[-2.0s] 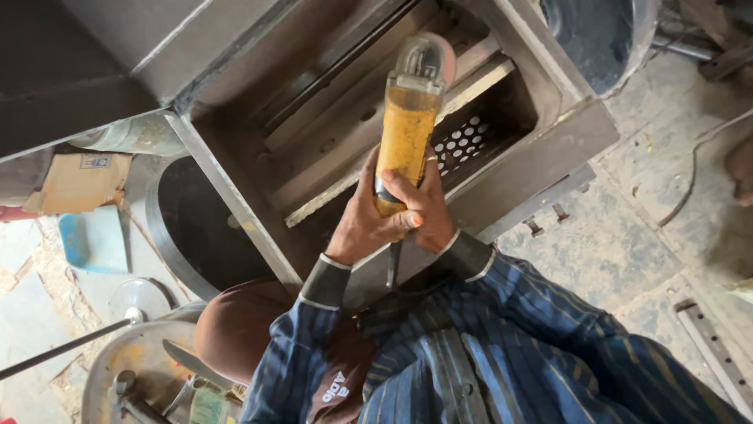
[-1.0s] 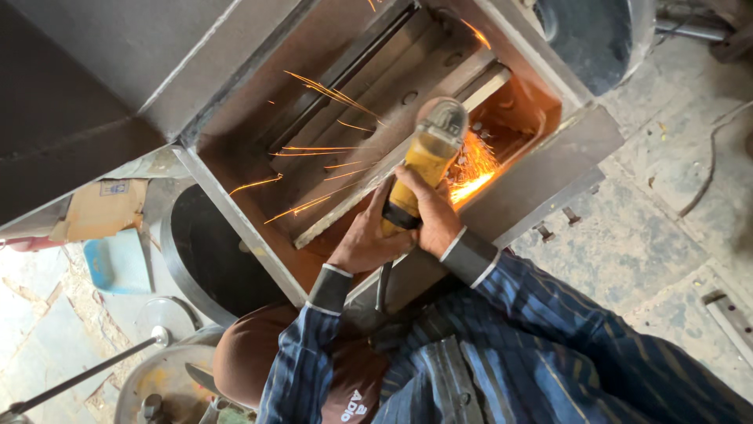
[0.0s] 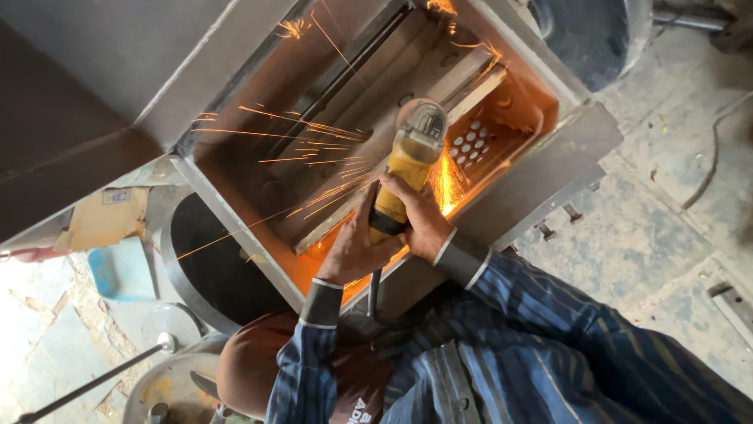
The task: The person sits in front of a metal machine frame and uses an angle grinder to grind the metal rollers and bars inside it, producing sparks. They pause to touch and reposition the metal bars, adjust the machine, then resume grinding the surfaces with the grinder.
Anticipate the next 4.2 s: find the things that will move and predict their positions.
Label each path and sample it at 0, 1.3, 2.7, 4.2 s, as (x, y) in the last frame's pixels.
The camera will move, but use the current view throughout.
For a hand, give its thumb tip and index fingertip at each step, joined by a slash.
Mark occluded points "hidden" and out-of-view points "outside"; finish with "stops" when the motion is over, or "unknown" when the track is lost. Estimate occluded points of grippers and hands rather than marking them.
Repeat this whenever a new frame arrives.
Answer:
yellow angle grinder: (407, 168) (419, 170) (397, 173) (436, 157)
left hand: (406, 239)/(375, 174) (403, 245)/(383, 173) (395, 242)/(373, 183) (423, 225)/(400, 159)
right hand: (388, 177)/(388, 170) (395, 178)/(393, 175) (376, 184)/(376, 181) (414, 163)/(411, 160)

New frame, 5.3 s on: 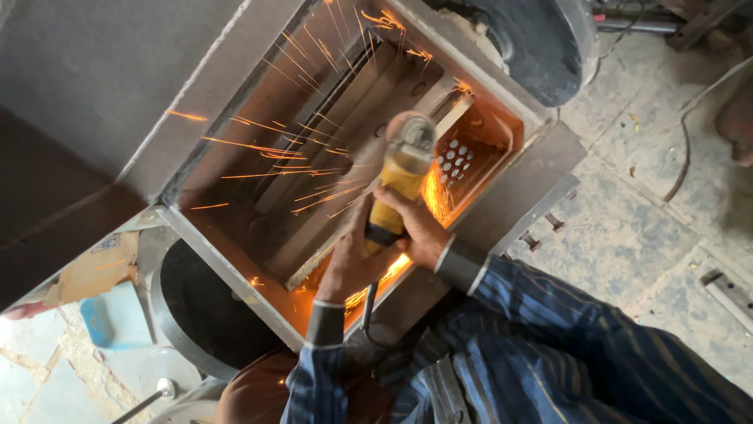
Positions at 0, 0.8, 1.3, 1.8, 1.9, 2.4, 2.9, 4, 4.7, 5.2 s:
left hand: (405, 246)/(369, 185) (396, 253)/(369, 194) (407, 253)/(378, 194) (401, 252)/(375, 191) (390, 255)/(362, 197) (397, 257)/(367, 195) (404, 253)/(381, 190) (403, 247)/(375, 189) (398, 242)/(371, 183) (398, 241)/(375, 186)
right hand: (383, 190)/(380, 186) (375, 196)/(375, 190) (394, 190)/(390, 190) (389, 194)/(385, 192) (372, 198)/(372, 195) (378, 199)/(370, 200) (389, 190)/(384, 190) (386, 186)/(384, 184) (379, 183)/(378, 181) (376, 184)/(375, 182)

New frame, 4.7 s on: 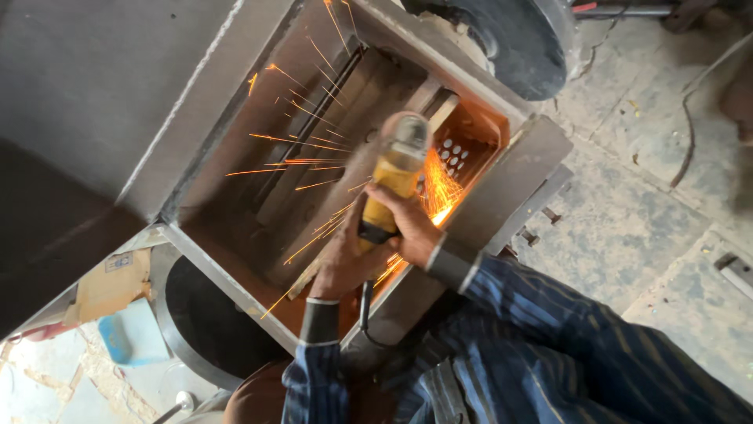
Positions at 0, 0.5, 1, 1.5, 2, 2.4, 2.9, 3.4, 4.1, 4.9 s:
yellow angle grinder: (394, 179) (390, 179) (401, 181) (416, 166) (416, 159) (421, 156) (407, 166) (416, 154) (397, 173) (421, 160)
left hand: (395, 245)/(365, 187) (395, 244)/(369, 190) (397, 251)/(369, 195) (412, 231)/(382, 175) (411, 228)/(381, 177) (422, 220)/(389, 166) (411, 231)/(377, 182) (418, 218)/(386, 167) (405, 235)/(378, 184) (419, 224)/(392, 164)
right hand: (372, 187)/(372, 185) (370, 189)/(369, 187) (382, 188)/(379, 190) (396, 174)/(391, 174) (398, 163)/(395, 163) (401, 159)/(402, 158) (388, 170)/(387, 173) (396, 159)/(393, 157) (376, 181)/(377, 179) (402, 162)/(403, 158)

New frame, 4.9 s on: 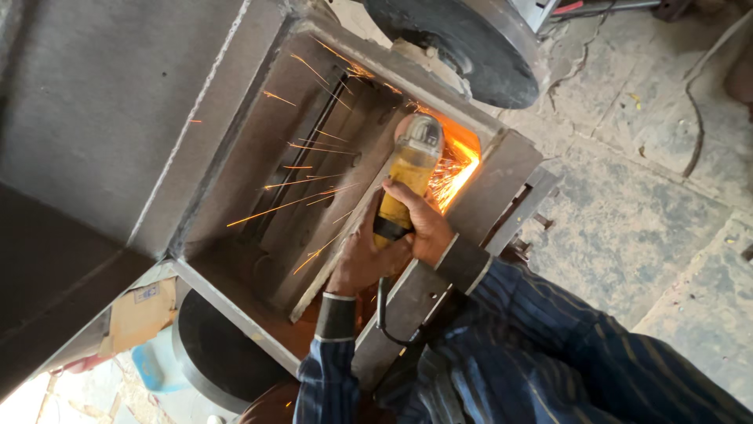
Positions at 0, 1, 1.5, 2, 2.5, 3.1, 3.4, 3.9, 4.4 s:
yellow angle grinder: (407, 178) (405, 177) (405, 179) (403, 181) (400, 185) (398, 188) (396, 189) (395, 184) (400, 180)
left hand: (410, 240)/(380, 184) (407, 241)/(373, 191) (406, 242)/(373, 190) (406, 241)/(379, 183) (401, 246)/(377, 189) (399, 247)/(375, 192) (396, 250)/(370, 196) (396, 246)/(370, 191) (398, 242)/(377, 188)
right hand: (388, 182)/(390, 177) (384, 181)/(385, 182) (385, 185)/(386, 182) (382, 187)/(381, 186) (379, 189)/(380, 193) (379, 192)/(377, 188) (377, 193)/(373, 190) (380, 184)/(380, 179) (385, 177)/(383, 175)

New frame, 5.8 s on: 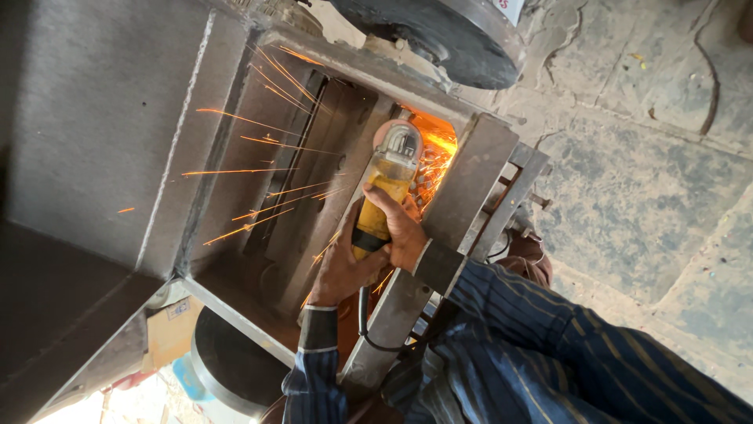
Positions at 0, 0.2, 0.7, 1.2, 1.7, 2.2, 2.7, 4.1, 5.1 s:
yellow angle grinder: (385, 190) (384, 191) (381, 197) (381, 200) (379, 203) (379, 208) (374, 205) (371, 216) (367, 227)
left hand: (387, 253)/(363, 200) (388, 253)/(367, 202) (385, 257)/(361, 202) (382, 261)/(360, 206) (383, 265)/(358, 210) (381, 270)/(358, 215) (374, 267)/(357, 211) (372, 281)/(348, 226) (373, 292)/(343, 235)
right hand: (368, 186)/(368, 184) (367, 187)/(367, 186) (363, 195)/(361, 198) (363, 200)/(359, 202) (362, 202)/(357, 206) (360, 204)/(363, 205) (353, 202)/(353, 207) (353, 216)/(355, 214) (347, 227)/(344, 233)

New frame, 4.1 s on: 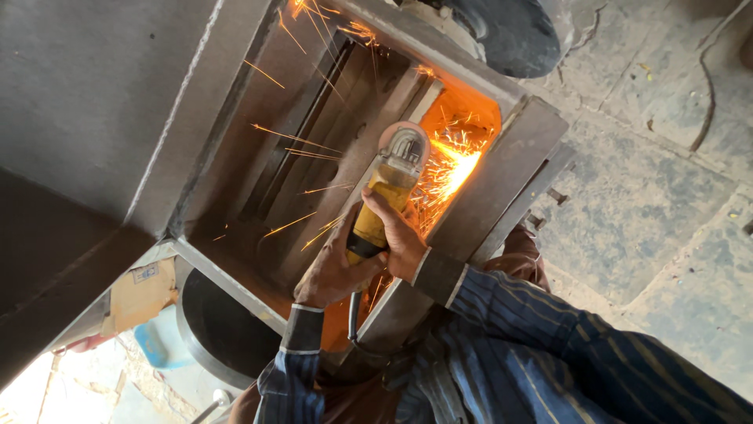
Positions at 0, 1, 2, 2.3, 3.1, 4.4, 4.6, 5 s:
yellow angle grinder: (386, 194) (380, 205) (375, 217) (362, 231) (385, 201) (438, 181) (451, 154) (464, 173)
left hand: (381, 261)/(358, 202) (381, 272)/(353, 211) (380, 286)/(347, 227) (367, 318)/(334, 259) (390, 283)/(360, 233) outside (288, 318)/(274, 295) (333, 237)/(325, 234)
right hand: (370, 192)/(369, 190) (362, 203)/(355, 208) (354, 219)/(356, 219) (338, 237)/(341, 228) (364, 199)/(365, 193) (416, 187)/(415, 183) (434, 171)/(429, 161) (459, 191)/(450, 178)

